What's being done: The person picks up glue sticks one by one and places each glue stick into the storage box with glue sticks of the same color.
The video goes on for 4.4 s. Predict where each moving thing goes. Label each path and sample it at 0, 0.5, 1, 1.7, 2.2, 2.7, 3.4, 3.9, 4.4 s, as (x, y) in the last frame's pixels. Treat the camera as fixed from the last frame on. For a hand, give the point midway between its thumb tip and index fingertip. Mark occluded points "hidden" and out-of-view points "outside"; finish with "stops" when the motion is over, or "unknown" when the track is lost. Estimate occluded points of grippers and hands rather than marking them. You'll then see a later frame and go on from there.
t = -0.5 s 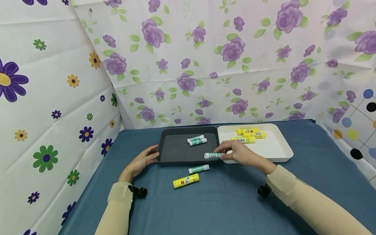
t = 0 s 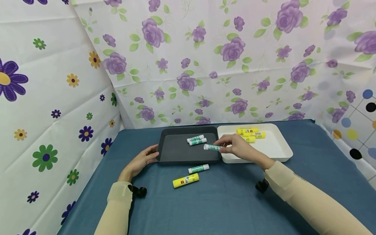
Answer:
green and white glue stick: (213, 148) (207, 140) (201, 136) (197, 141) stops
right hand: (213, 147) (207, 139) (201, 135) (197, 140) (196, 141) (195, 142) (198, 140) (197, 138) (198, 137)

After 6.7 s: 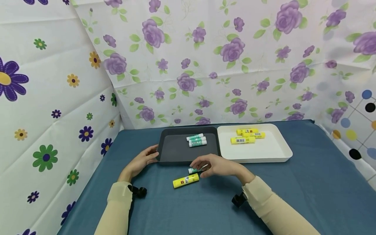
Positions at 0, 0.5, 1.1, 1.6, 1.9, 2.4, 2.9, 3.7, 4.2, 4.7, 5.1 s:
yellow glue stick: (186, 181) (186, 181) (186, 182) (186, 182) (186, 185) (186, 185) (192, 178) (209, 158) (228, 141) (249, 133) (250, 135)
right hand: (193, 169) (191, 173) (189, 177) (188, 181) (188, 183) (188, 183) (193, 175) (211, 155) (230, 140) (248, 132) (250, 132)

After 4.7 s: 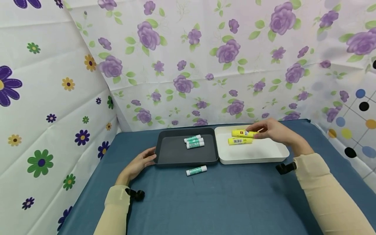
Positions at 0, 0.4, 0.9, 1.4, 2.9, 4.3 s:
yellow glue stick: (246, 134) (247, 136) (251, 139) (253, 142) stops
right hand: (245, 133) (246, 133) (251, 135) (253, 139) (250, 136) (216, 153)

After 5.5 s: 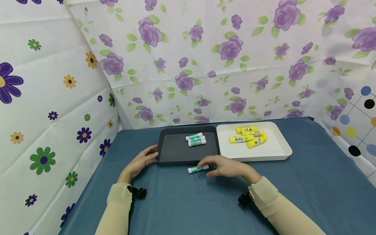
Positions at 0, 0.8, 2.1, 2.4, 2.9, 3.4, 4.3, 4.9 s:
green and white glue stick: (198, 168) (200, 178) (202, 175) (203, 172) (207, 166) (210, 161) (215, 153) (217, 150)
right hand: (199, 170) (198, 175) (200, 174) (202, 169) (205, 165) (209, 159) (213, 151) (216, 148)

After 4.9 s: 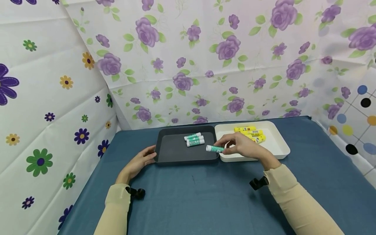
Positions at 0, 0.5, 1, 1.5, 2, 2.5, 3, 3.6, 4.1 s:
green and white glue stick: (216, 149) (212, 145) (203, 140) (193, 138) (190, 143) (194, 144) (197, 145) stops
right hand: (214, 148) (211, 145) (203, 139) (194, 137) (190, 140) (193, 142) (197, 143) (199, 142) unknown

